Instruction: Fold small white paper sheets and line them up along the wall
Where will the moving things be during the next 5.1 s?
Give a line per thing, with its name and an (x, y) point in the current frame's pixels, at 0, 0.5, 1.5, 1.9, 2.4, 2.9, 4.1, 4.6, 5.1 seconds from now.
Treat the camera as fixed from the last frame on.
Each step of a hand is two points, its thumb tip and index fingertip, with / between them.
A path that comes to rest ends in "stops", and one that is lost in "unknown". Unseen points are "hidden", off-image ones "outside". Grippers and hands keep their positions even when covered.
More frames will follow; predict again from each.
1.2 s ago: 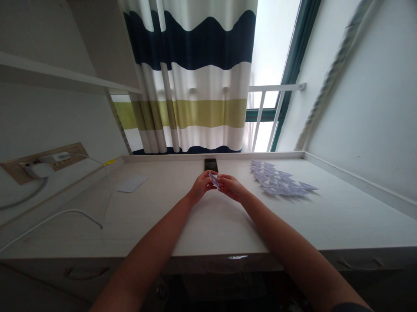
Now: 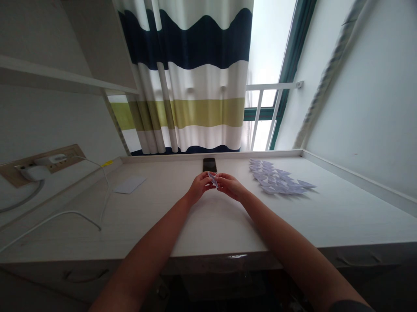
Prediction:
folded white paper boat: (213, 180) (215, 180) (255, 148) (257, 156) (256, 159) stops
left hand: (213, 179)/(215, 176) (212, 174)/(215, 175) (251, 146)/(249, 148) (253, 154)/(252, 158) (250, 156)/(250, 158) (249, 158)/(250, 159) (139, 183)/(138, 181) (132, 182)/(135, 185) (131, 180)/(130, 186)
right hand: (216, 178)/(217, 180) (217, 177)/(217, 179) (260, 149)/(259, 149) (263, 155)/(262, 156) (261, 159)/(260, 159) (262, 159)/(260, 159) (154, 185)/(148, 185) (153, 189)/(148, 189) (152, 189)/(147, 188)

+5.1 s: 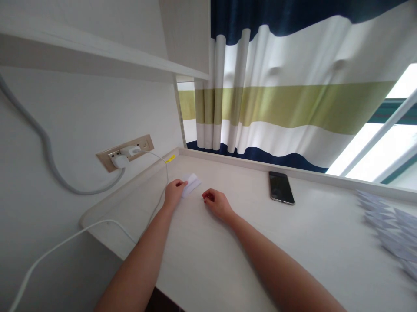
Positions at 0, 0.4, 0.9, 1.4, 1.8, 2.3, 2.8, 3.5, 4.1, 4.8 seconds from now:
small white paper sheet: (191, 184) (191, 177) (263, 185) (331, 229) (317, 235) (318, 247) (318, 250) (325, 245) (324, 244) (319, 239)
left hand: (187, 182)/(185, 188) (183, 175)/(183, 177) (237, 181)/(231, 181) (312, 224)/(307, 219) (303, 227)/(297, 213) (298, 221)/(305, 222) (309, 239)/(306, 208) (316, 235)/(310, 232) (317, 234)/(310, 231) (314, 231)/(303, 228)
right hand: (207, 200)/(202, 197) (204, 194)/(202, 191) (265, 189)/(271, 192) (334, 230)/(338, 231) (323, 238)/(321, 231) (337, 248)/(321, 239) (320, 242)/(313, 233) (324, 239)/(322, 235) (325, 238)/(322, 236) (320, 241)/(320, 240)

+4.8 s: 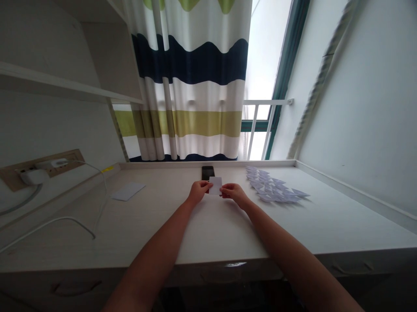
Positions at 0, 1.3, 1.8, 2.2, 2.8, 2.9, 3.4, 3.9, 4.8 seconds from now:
right hand: (219, 188)/(220, 189) (223, 183)/(224, 185) (225, 181)/(224, 182) (220, 186)/(221, 184) (223, 184)/(220, 182) (223, 185)/(220, 182) (222, 186)/(219, 184) (218, 189)/(218, 187) (219, 188)/(219, 189)

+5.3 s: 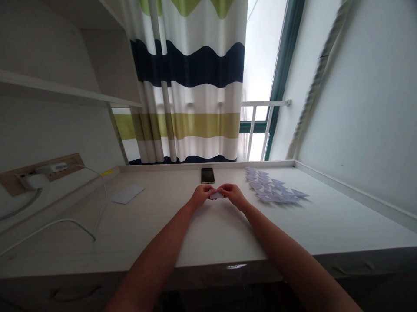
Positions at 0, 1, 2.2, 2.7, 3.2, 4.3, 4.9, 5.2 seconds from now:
left hand: (219, 190)/(216, 193) (219, 193)/(219, 196) (219, 189)/(219, 188) (220, 193)/(218, 188) (213, 187)/(213, 191) (214, 185)/(214, 190) (211, 182)/(210, 187) (212, 182)/(211, 187)

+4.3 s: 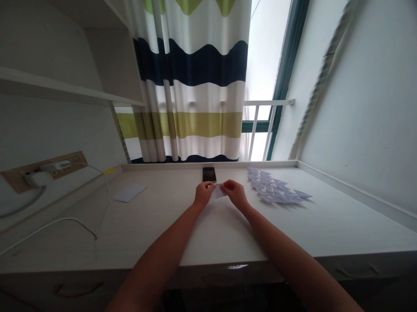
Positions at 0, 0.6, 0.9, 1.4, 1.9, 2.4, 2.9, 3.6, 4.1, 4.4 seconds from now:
left hand: (216, 185)/(216, 189) (213, 182)/(212, 187) (214, 181)/(212, 187) (220, 190)/(216, 185) (222, 192)/(218, 186) (223, 194)/(219, 187) (218, 189)/(215, 184) (221, 193)/(219, 188) (221, 189)/(218, 190) (221, 187)/(218, 187)
right hand: (220, 187)/(222, 188) (216, 193)/(213, 192) (216, 193)/(213, 191) (219, 188)/(219, 186) (221, 187)/(221, 188) stops

